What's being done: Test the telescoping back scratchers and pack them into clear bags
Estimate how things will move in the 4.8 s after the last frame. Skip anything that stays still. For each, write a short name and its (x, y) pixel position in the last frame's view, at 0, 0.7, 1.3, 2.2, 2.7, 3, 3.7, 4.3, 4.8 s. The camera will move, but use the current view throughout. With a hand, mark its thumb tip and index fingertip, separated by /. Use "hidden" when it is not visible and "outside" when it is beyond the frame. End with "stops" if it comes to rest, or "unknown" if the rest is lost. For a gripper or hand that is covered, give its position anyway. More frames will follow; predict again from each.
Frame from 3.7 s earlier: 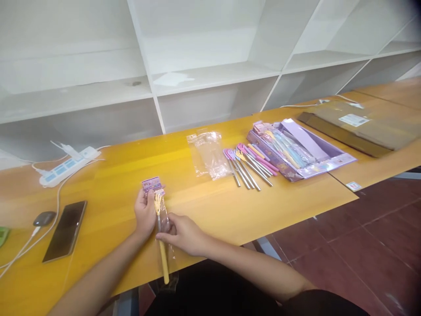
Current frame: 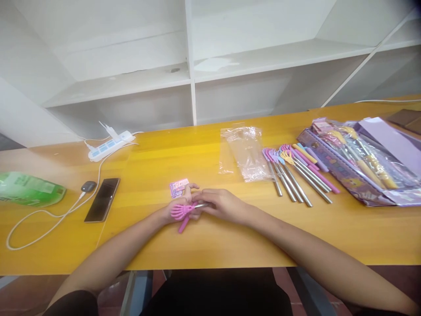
pink claw back scratcher with telescoping metal shaft: (199, 206) (210, 192) (232, 170) (228, 176) (223, 165) (226, 171) (224, 174) (223, 175) (219, 178)
pink handle grip: (185, 222) (189, 210) (196, 197) (192, 198) (188, 192) (191, 194) stops
left hand: (196, 206)/(199, 192) (204, 199)/(209, 201) (200, 192)/(204, 194) (199, 191)/(202, 194) (196, 187)/(198, 188) (198, 190)/(201, 190) stops
right hand: (199, 209)/(191, 204) (212, 193)/(207, 193) (234, 160)/(230, 169) (226, 168)/(222, 180) (244, 148)/(238, 152) (256, 143)/(246, 153) (248, 149)/(246, 161) (245, 152)/(245, 163) (239, 156)/(239, 167)

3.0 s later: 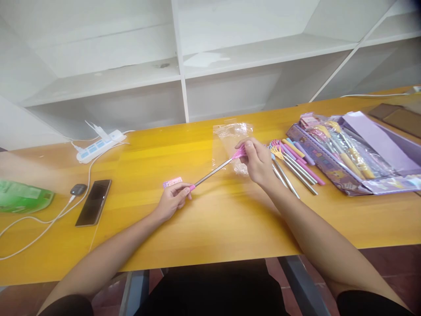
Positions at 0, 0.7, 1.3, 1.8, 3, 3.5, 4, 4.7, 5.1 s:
pink claw back scratcher with telescoping metal shaft: (218, 169) (216, 171) (215, 172) (211, 176) (205, 180) (204, 182) (198, 153) (179, 126) (179, 129)
pink handle grip: (184, 193) (183, 194) (183, 194) (183, 194) (183, 194) (183, 194) (168, 165) (128, 138) (127, 140)
left hand: (191, 188)/(193, 188) (190, 188)/(193, 190) (190, 189)/(193, 191) (190, 189)/(193, 192) (192, 188)/(194, 191) (192, 189)/(194, 193) (180, 167)/(182, 165) (153, 134)/(158, 126) (156, 131)/(153, 136)
right hand: (246, 141)/(237, 150) (238, 146)/(237, 158) (235, 149)/(236, 161) (230, 153)/(230, 165) (215, 164)/(217, 171) (213, 166)/(215, 174) (216, 149)/(215, 150) (202, 122)/(192, 124) (215, 118)/(200, 120)

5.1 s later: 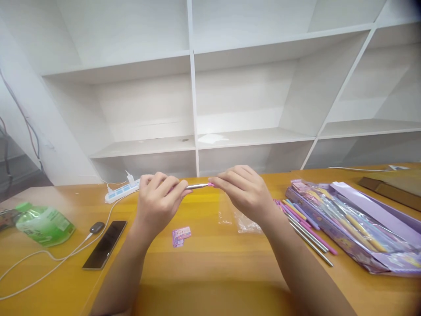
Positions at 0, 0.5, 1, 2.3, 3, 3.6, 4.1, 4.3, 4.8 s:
pink claw back scratcher with telescoping metal shaft: (199, 186) (206, 172) (206, 164) (226, 156) (226, 158) (223, 156) (216, 157) (211, 158) (207, 162)
pink handle grip: (170, 189) (152, 178) (138, 173) (116, 168) (113, 171) (111, 171) (119, 171) (128, 171) (139, 171)
left hand: (186, 185)/(184, 188) (167, 176)/(167, 177) (157, 170)/(156, 172) (133, 165)/(127, 167) (131, 167)/(127, 168) (129, 167)/(127, 167) (138, 166)/(135, 168) (148, 166)/(145, 168) (160, 170)/(158, 168)
right hand: (220, 182)/(211, 183) (251, 163)/(242, 168) (262, 157)/(255, 159) (325, 149)/(323, 149) (316, 155)/(315, 150) (307, 155)/(312, 150) (284, 157)/(288, 147) (265, 160)/(268, 149) (250, 165)/(250, 153)

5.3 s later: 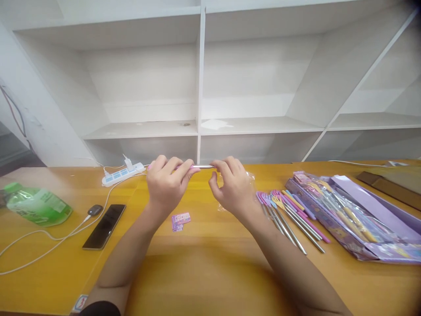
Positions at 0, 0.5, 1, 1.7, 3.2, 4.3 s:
pink claw back scratcher with telescoping metal shaft: (206, 167) (207, 166) (200, 166) (205, 173) (206, 165) (219, 151)
pink handle grip: (173, 167) (173, 166) (162, 165) (166, 170) (155, 163) (117, 148)
left hand: (195, 166)/(191, 166) (196, 167)/(195, 167) (180, 170)/(189, 166) (184, 177)/(198, 173) (172, 168)/(181, 166) (135, 154)/(142, 153)
right hand: (216, 173)/(209, 167) (223, 171)/(211, 167) (226, 171)/(218, 168) (219, 177)/(215, 179) (235, 166)/(234, 172) (301, 146)/(303, 161)

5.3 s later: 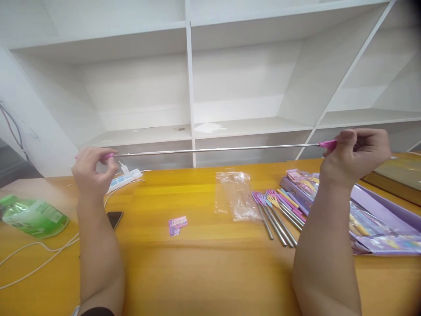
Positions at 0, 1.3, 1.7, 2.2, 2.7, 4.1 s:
pink claw back scratcher with telescoping metal shaft: (219, 149) (237, 145) (235, 146) (219, 148) (214, 150) (198, 171)
pink handle grip: (97, 157) (103, 160) (101, 161) (119, 162) (123, 162) (163, 174)
left hand: (114, 160)/(116, 156) (123, 159)/(128, 160) (120, 159)/(127, 159) (135, 159)/(143, 160) (142, 161)/(151, 159) (178, 173)/(188, 172)

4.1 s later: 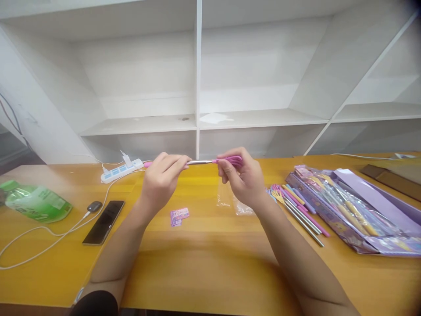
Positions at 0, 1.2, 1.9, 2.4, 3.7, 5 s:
pink claw back scratcher with telescoping metal shaft: (204, 162) (203, 166) (200, 161) (199, 153) (220, 139) (226, 139)
pink handle grip: (166, 164) (163, 165) (152, 160) (135, 154) (92, 147) (64, 153)
left hand: (182, 164)/(193, 163) (184, 166)/(192, 161) (179, 161)/(181, 160) (162, 155)/(164, 153) (122, 147)/(119, 144) (106, 152)/(104, 149)
right hand: (219, 164)/(217, 162) (216, 163)/(217, 167) (221, 158)/(224, 163) (238, 150)/(241, 155) (319, 125)/(325, 137) (350, 123)/(353, 125)

